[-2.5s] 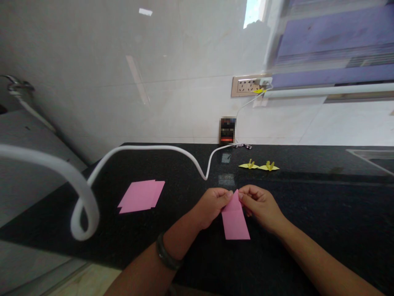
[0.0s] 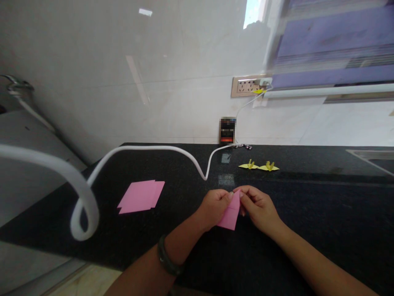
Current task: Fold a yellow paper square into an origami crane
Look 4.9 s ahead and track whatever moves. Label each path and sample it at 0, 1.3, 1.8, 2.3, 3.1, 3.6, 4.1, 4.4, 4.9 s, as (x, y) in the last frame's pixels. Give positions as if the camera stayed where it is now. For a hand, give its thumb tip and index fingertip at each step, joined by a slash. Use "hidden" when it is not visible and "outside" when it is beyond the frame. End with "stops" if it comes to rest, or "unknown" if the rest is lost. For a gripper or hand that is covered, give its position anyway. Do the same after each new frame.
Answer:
folded pink paper: (231, 213) (233, 216) (233, 220) (233, 220) (233, 218) (233, 206) (230, 200) stops
left hand: (234, 194)/(233, 206) (231, 197)/(232, 205) (234, 196)/(233, 208) (233, 197)/(233, 208) (234, 197)/(235, 209) (236, 196)/(234, 201) (233, 193)/(231, 195) (232, 192)/(230, 198) (233, 194)/(231, 199)
right hand: (239, 194)/(235, 195) (238, 194)/(236, 197) (239, 194)/(237, 199) (239, 195)/(238, 200) (249, 185)/(242, 202) (245, 187)/(246, 197) (236, 196)/(242, 203) stops

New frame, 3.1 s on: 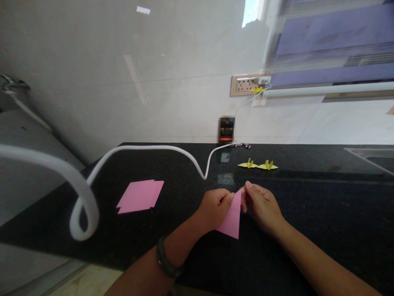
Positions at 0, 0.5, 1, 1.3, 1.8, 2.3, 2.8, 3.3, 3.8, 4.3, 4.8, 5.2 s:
folded pink paper: (232, 217) (232, 205) (229, 199) (230, 200) (230, 200) (230, 208) (231, 208) (230, 204) (233, 206) (230, 190) (234, 197) (230, 199)
left hand: (233, 195)/(234, 208) (235, 194)/(233, 200) (232, 192)/(230, 194) (231, 191)/(229, 197) (232, 193)/(230, 197) (234, 203)/(232, 209) (233, 204)/(233, 209) (233, 198)/(229, 203) (233, 193)/(233, 203) (227, 185)/(228, 193) (234, 195)/(233, 195) (229, 190)/(232, 196)
right hand: (248, 183)/(241, 201) (244, 186)/(245, 195) (235, 195)/(241, 202) (236, 198)/(240, 204) (236, 198)/(238, 202) (236, 203)/(232, 203) (243, 201)/(240, 203) (248, 194)/(244, 188) (240, 194)/(244, 203) (239, 205)/(229, 200) (240, 192)/(238, 190) (241, 196)/(233, 186)

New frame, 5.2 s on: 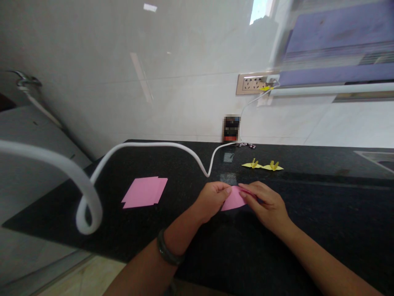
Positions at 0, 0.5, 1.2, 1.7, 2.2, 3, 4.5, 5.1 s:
left hand: (233, 189)/(236, 195) (230, 188)/(234, 193) (228, 187)/(232, 191) (228, 186)/(231, 191) (228, 186)/(231, 190) (231, 185)/(229, 191) (232, 186)/(232, 190) (229, 182)/(229, 187)
right hand: (245, 196)/(237, 186) (245, 202)/(234, 193) (243, 205)/(231, 194) (242, 204)/(230, 194) (243, 203)/(230, 193) (240, 203)/(227, 193) (237, 192)/(237, 195) (235, 194)/(235, 198)

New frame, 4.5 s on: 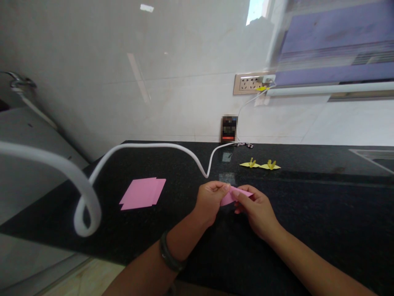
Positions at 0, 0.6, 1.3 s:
left hand: (230, 186)/(230, 189) (227, 182)/(227, 186) (236, 191)/(236, 197)

